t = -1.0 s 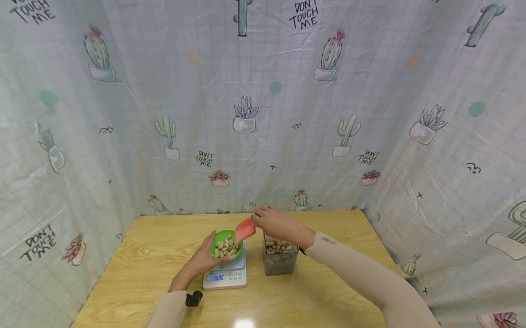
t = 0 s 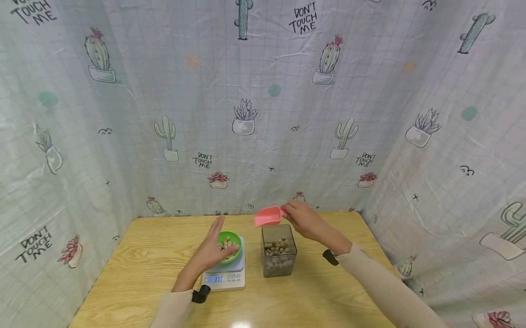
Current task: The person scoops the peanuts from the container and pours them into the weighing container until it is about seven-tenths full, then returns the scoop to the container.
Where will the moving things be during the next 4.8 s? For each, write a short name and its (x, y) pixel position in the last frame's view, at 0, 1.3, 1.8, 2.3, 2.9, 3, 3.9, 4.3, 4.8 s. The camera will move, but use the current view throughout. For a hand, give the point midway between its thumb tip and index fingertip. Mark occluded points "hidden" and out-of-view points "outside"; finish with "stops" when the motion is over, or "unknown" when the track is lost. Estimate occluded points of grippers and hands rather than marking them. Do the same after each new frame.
red plastic scoop: (268, 217) (283, 236) (281, 237) (274, 238) (275, 242) (276, 241) (276, 243) (278, 243) (280, 240)
left hand: (229, 231) (271, 238) stops
right hand: (280, 215) (291, 230) (285, 233) (278, 234) (279, 238) (279, 238) (279, 241) (284, 242) (288, 240)

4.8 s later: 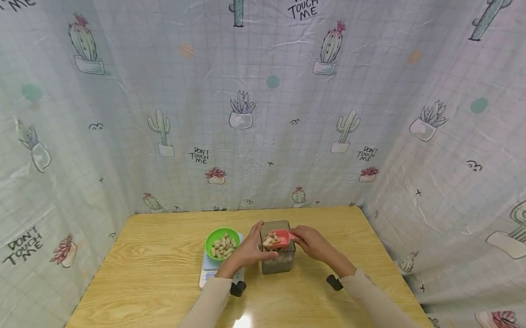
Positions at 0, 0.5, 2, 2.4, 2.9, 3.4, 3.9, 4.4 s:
red plastic scoop: (279, 238) (284, 232) (272, 213) (259, 218) (243, 227) (238, 235) stops
right hand: (287, 237) (293, 233) (283, 215) (268, 219) (252, 226) (245, 232) (240, 232) (242, 226)

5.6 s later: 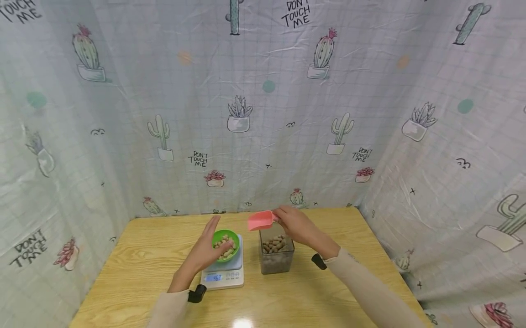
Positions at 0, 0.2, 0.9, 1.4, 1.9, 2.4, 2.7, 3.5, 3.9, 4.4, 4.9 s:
red plastic scoop: (261, 220) (270, 219) (280, 229) (279, 234) (277, 238) (275, 243) (274, 243) (274, 241) (278, 236) (282, 230) (282, 225)
left hand: (224, 229) (238, 227) (267, 234) (269, 235) (267, 237) (268, 237) (268, 237) (267, 237) (267, 237) (266, 235) (257, 231)
right hand: (271, 219) (280, 219) (289, 226) (284, 227) (281, 233) (279, 239) (278, 242) (280, 239) (286, 235) (292, 231) (292, 225)

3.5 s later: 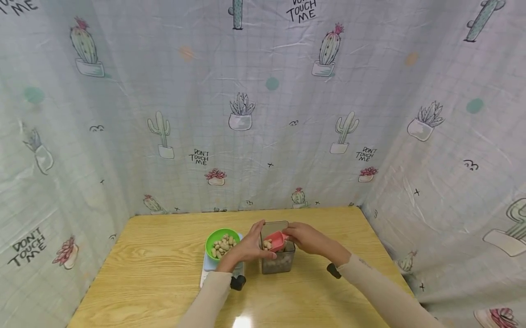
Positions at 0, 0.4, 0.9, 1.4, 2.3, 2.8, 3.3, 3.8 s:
red plastic scoop: (275, 241) (280, 236) (284, 230) (285, 225) (256, 221) (240, 227) (235, 236) (234, 235)
left hand: (269, 237) (268, 237) (267, 235) (259, 232) (228, 231) (219, 238) (216, 245) unknown
right hand: (282, 239) (288, 235) (294, 231) (294, 225) (265, 220) (249, 225) (241, 232) (241, 231)

